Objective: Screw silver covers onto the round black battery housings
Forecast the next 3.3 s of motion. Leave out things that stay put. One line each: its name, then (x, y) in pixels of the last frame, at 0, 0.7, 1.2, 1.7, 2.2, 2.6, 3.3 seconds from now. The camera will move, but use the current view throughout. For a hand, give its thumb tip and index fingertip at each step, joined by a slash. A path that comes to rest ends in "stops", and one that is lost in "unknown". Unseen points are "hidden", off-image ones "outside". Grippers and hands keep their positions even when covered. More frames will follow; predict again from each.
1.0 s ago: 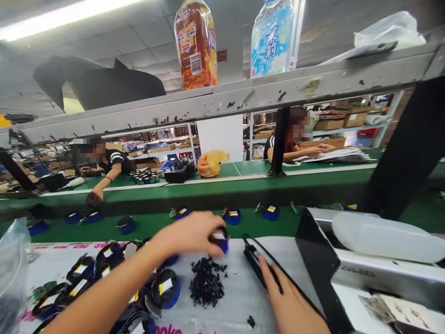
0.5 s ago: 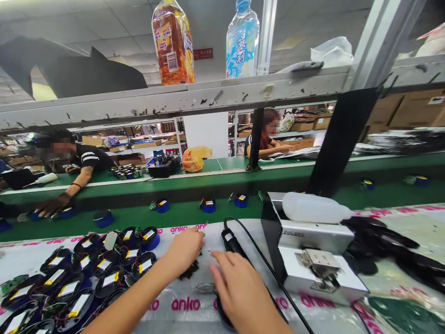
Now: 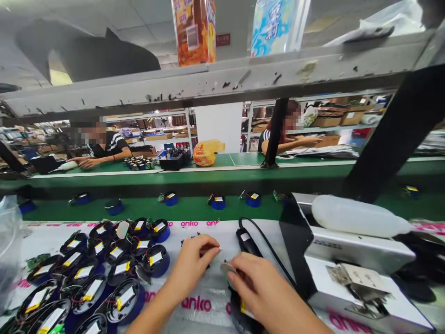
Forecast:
round black and blue battery housing: (243, 314) (243, 314) (243, 314) (243, 314) (243, 314) (243, 314) (235, 304)
round silver cover: (230, 270) (234, 288) (230, 290) (231, 291) (231, 283) (230, 280) (244, 301)
left hand: (219, 248)/(222, 250) (221, 262)/(222, 264) (221, 268)/(220, 269) (219, 268)/(217, 269) (226, 271)/(225, 271) (228, 268)/(225, 268) outside/(254, 287)
right hand: (232, 272)/(230, 286) (232, 275)/(229, 282) (231, 280)/(223, 282) (230, 279)/(222, 283) (234, 278)/(223, 279) (233, 290)/(223, 276) (251, 313)/(230, 280)

